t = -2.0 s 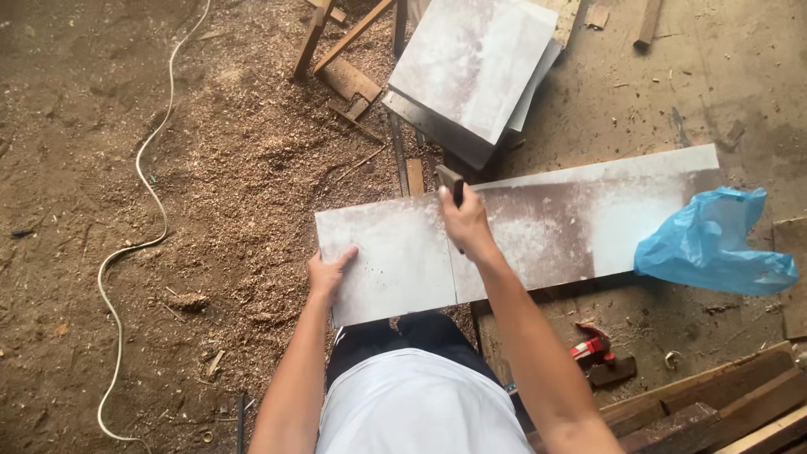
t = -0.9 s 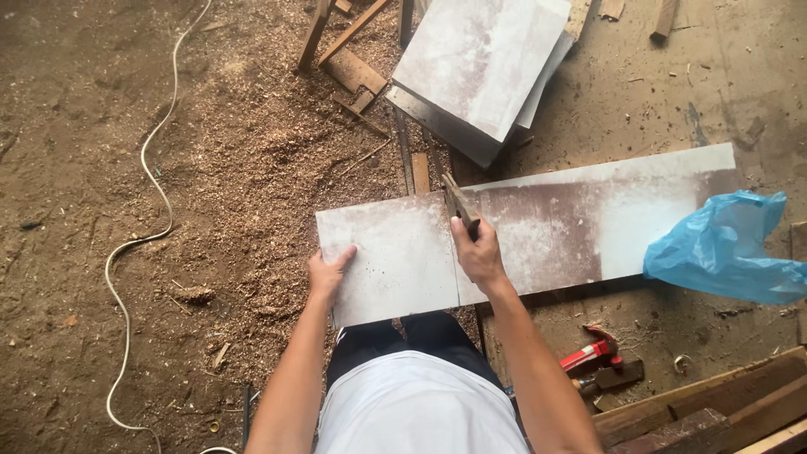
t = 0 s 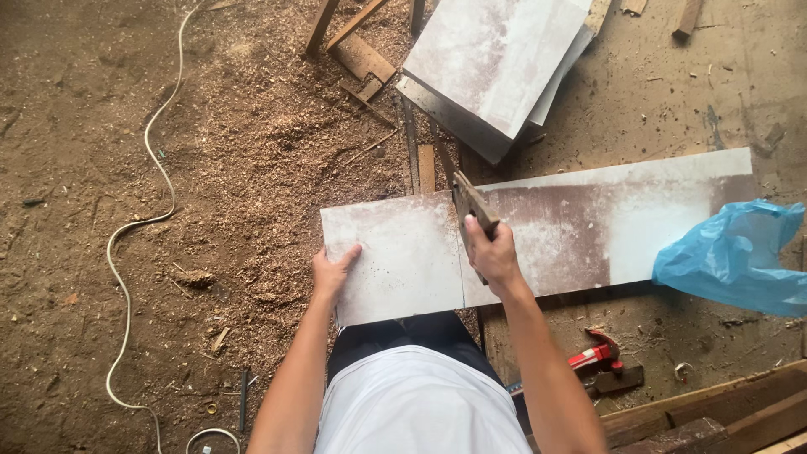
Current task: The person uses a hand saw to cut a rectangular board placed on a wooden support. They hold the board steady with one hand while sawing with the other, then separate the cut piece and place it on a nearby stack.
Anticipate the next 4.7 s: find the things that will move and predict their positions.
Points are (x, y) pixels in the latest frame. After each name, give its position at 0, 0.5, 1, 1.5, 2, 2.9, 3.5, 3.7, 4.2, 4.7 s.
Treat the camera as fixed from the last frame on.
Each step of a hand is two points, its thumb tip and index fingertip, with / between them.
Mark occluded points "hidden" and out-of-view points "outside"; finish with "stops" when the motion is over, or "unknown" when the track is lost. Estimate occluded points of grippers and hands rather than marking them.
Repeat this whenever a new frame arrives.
hand saw with wooden handle: (464, 198) (468, 231) (487, 240) (478, 232) (477, 239) (460, 212) (467, 216) (469, 216) (468, 235) (443, 222)
long white and brown board: (536, 236) (537, 251) (543, 260) (540, 256) (536, 258) (531, 246) (530, 249) (533, 248) (533, 255) (541, 261)
left hand: (360, 249)/(349, 245) (361, 250)/(351, 245) (360, 251)/(349, 247) (359, 251)/(348, 246) (361, 251)/(350, 247) (352, 248)/(340, 246) (357, 263)/(347, 259) (361, 260)/(351, 257) (361, 253)/(337, 249) (352, 241)/(331, 237)
right hand: (467, 219)/(470, 236) (479, 245)/(484, 266) (500, 259)/(507, 287) (484, 246)/(485, 269) (476, 262)/(474, 284) (452, 223)/(458, 246) (461, 224)/(465, 243) (466, 227)/(467, 245) (462, 252)/(462, 247) (488, 250)/(507, 221)

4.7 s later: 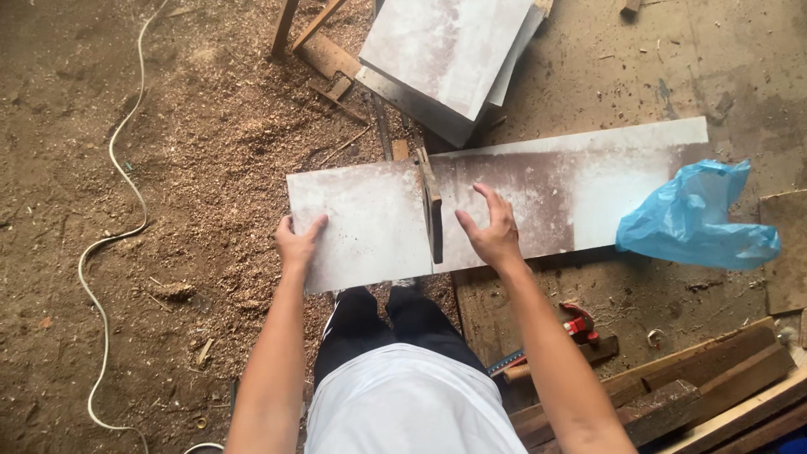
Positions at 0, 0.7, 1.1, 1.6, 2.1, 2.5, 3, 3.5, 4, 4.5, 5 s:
long white and brown board: (499, 207) (500, 187) (499, 174) (518, 126) (520, 60) (520, 60) (520, 60) (520, 60) (474, 123) (478, 170) (462, 195)
stack of square white boards: (448, 50) (448, 50) (448, 50) (448, 50) (457, 33) (457, 21) (461, 8) (459, 10) (468, 14) stops
left hand: (325, 221)/(304, 220) (365, 214)/(330, 199) (422, 214)/(404, 193) (385, 140)/(387, 144) (400, 68)/(372, 68) (406, 62)/(391, 70) (409, 63)/(392, 70) (412, 65)/(387, 69) (374, 104)/(357, 96) (315, 213)/(318, 217) (286, 227)/(285, 239)
right hand: (457, 216)/(474, 188) (453, 211)/(476, 178) (449, 210)/(473, 171) (451, 169)/(488, 137) (443, 141)/(504, 91) (463, 125)/(512, 79) (471, 117)/(516, 71) (471, 113)/(517, 67) (417, 184)/(446, 148) (414, 212)/(427, 185) (420, 212)/(432, 183)

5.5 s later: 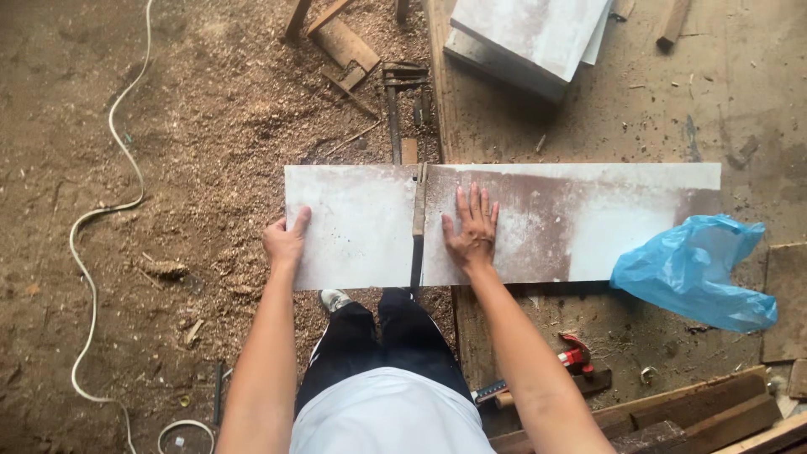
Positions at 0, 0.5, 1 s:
left hand: (311, 208)/(303, 221) (306, 214)/(301, 224) (330, 213)/(304, 204)

